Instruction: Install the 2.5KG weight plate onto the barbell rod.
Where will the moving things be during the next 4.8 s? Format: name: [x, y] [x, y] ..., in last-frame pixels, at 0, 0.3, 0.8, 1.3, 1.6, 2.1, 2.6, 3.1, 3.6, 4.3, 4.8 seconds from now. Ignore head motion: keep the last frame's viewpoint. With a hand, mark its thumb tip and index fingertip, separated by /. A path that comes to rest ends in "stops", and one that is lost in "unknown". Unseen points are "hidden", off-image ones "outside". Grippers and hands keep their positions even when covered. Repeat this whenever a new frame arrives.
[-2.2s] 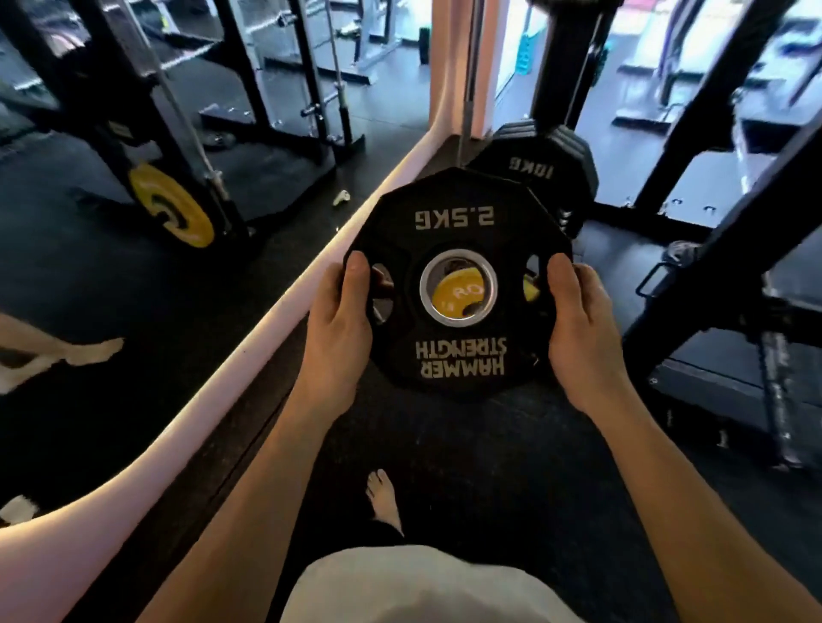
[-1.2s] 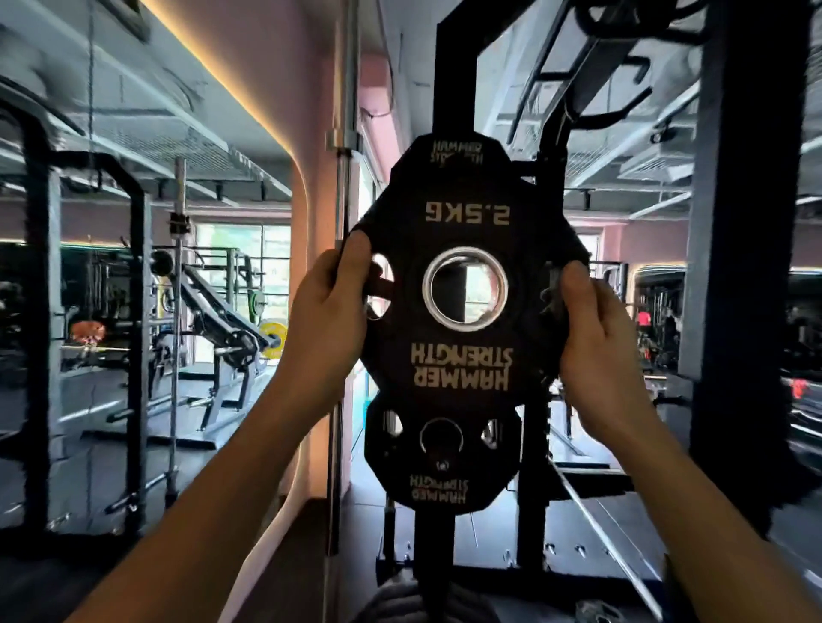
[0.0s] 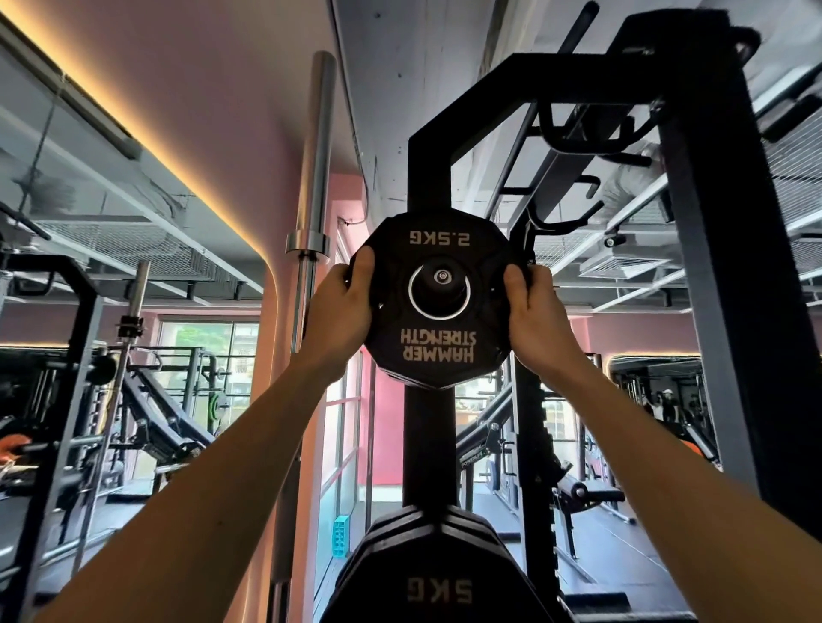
left hand: [367, 241]/[378, 270] [368, 255]/[378, 276] [356, 345]/[353, 373] outside outside unknown
right hand: [513, 264]/[507, 267] [507, 272]/[505, 277] [501, 363]/[504, 390] outside outside unknown

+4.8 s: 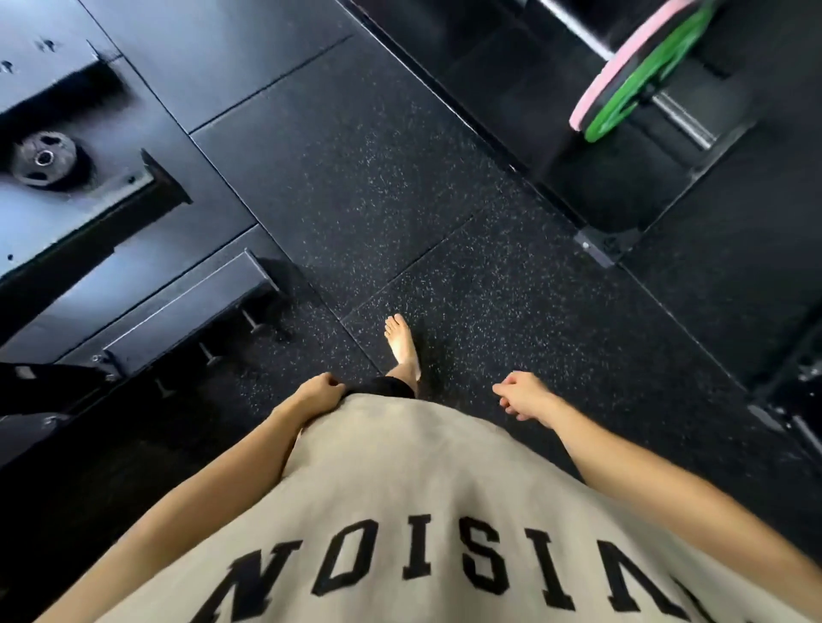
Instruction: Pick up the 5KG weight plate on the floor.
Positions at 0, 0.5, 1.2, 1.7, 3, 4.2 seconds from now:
black 5KG Hammer Strength weight plate: [45, 158] [45, 158] [45, 158] [45, 158] [44, 157] outside
left hand: [344, 384]/[339, 387] [286, 184]/[285, 197] [179, 96]/[186, 113] outside [35, 178]/[37, 190] outside
right hand: [495, 386]/[498, 393] [406, 141]/[411, 146] outside outside [48, 133]/[64, 132] outside

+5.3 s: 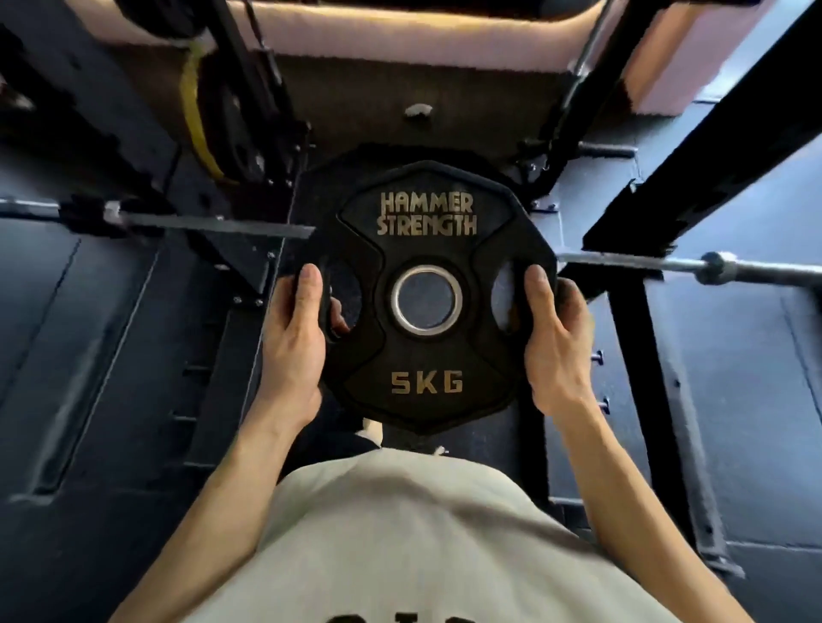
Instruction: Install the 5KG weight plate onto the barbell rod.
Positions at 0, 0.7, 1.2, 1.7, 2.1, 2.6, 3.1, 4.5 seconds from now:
black 5KG Hammer Strength weight plate: [426, 299] outside outside outside outside outside outside outside
left hand: [298, 273]/[319, 297] outside unknown
right hand: [521, 265]/[515, 297] outside outside outside outside outside outside outside

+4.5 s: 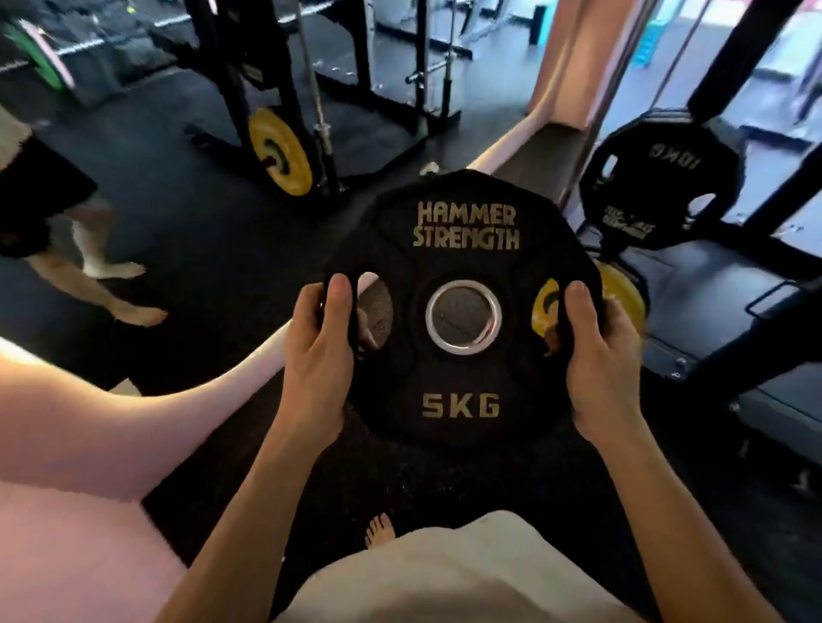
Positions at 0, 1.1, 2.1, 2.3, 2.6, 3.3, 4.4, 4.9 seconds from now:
black 5KG Hammer Strength weight plate: [464, 317] outside outside outside outside stops
left hand: [339, 277]/[360, 307] outside outside outside outside outside outside outside
right hand: [578, 275]/[555, 304] outside outside outside outside outside outside outside

